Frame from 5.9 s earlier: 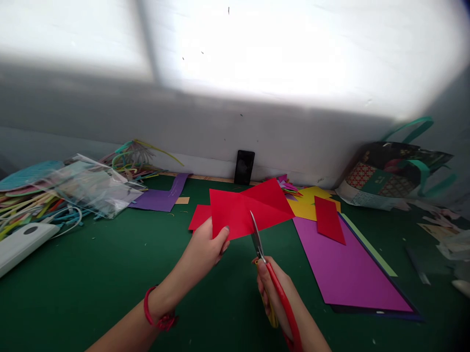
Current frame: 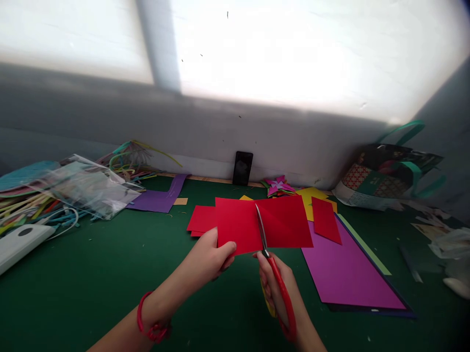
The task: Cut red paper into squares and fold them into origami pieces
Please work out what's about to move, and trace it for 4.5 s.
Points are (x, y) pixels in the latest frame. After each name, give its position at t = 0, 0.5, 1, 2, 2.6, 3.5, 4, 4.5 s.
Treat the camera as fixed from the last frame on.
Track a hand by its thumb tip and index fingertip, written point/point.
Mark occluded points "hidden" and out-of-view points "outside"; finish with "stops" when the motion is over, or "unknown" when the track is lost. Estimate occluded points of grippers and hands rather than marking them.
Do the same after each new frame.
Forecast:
red and yellow scissors: (269, 264) (269, 264) (269, 267) (268, 266) (269, 266) (269, 267) (269, 268) (274, 251)
red paper sheet: (260, 224) (261, 226) (261, 230) (259, 230) (258, 231) (256, 232) (244, 233) (242, 230)
left hand: (237, 244)/(226, 256) (239, 245)/(229, 257) (243, 249)/(232, 268) (237, 231)/(230, 267) (239, 234)/(229, 258) (238, 235)/(230, 258) (239, 235)/(230, 256) (237, 231)/(235, 256)
right hand: (260, 254)/(257, 266) (258, 255)/(256, 265) (261, 255)/(260, 271) (259, 253)/(257, 270) (259, 253)/(259, 273) (261, 253)/(253, 265) (262, 258)/(252, 266) (269, 248)/(272, 247)

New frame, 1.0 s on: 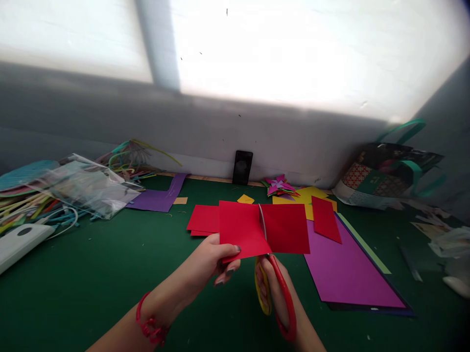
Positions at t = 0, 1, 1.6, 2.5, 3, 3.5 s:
red and yellow scissors: (269, 266) (269, 265) (269, 265) (269, 266) (269, 267) (274, 250)
red paper sheet: (261, 229) (259, 229) (258, 230) (256, 231) (244, 232) (242, 229)
left hand: (243, 248)/(232, 267) (237, 230)/(230, 266) (239, 233)/(229, 257) (238, 234)/(230, 257) (239, 234)/(230, 255) (237, 230)/(235, 255)
right hand: (261, 254)/(260, 270) (260, 252)/(257, 269) (259, 252)/(260, 272) (261, 252)/(253, 264) (262, 257)/(252, 265) (269, 247)/(272, 246)

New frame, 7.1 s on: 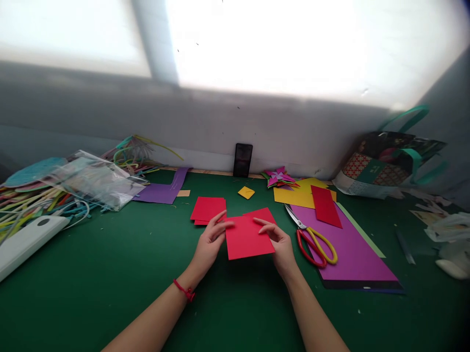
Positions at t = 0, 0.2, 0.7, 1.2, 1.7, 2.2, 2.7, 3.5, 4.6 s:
red paper sheet: (248, 238) (242, 236) (237, 236) (238, 238) (241, 238) stops
left hand: (227, 230)/(233, 221) (222, 223)/(230, 217) (232, 233)/(235, 223) (241, 248)/(243, 231) (244, 251)/(244, 231) (237, 236)/(244, 233) (236, 236)/(244, 236) (234, 232)/(238, 231) (238, 232)/(243, 228)
right hand: (261, 235)/(261, 233) (259, 239)/(255, 238) (245, 247)/(247, 246) (245, 244)/(245, 239) (251, 233)/(252, 226) (250, 234)/(254, 226) (252, 232)/(250, 227) (252, 231)/(254, 220) (252, 230)/(249, 234)

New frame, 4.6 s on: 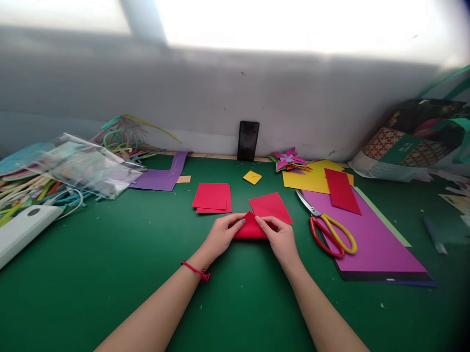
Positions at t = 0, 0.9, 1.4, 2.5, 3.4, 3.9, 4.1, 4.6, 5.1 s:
left hand: (245, 221)/(250, 215) (245, 219)/(248, 222) (245, 220)/(247, 220) (243, 218)/(244, 221) (236, 213)/(238, 215) (234, 212)/(235, 214) (234, 212)/(235, 214) (234, 211)/(235, 213) (238, 215)/(240, 218)
right hand: (261, 219)/(257, 222) (257, 223)/(255, 225) (255, 225)/(253, 228) (258, 223)/(258, 216) (260, 221)/(253, 222) (265, 219)/(253, 223) (265, 218)/(253, 222) (273, 217)/(254, 224) (250, 226)/(244, 233)

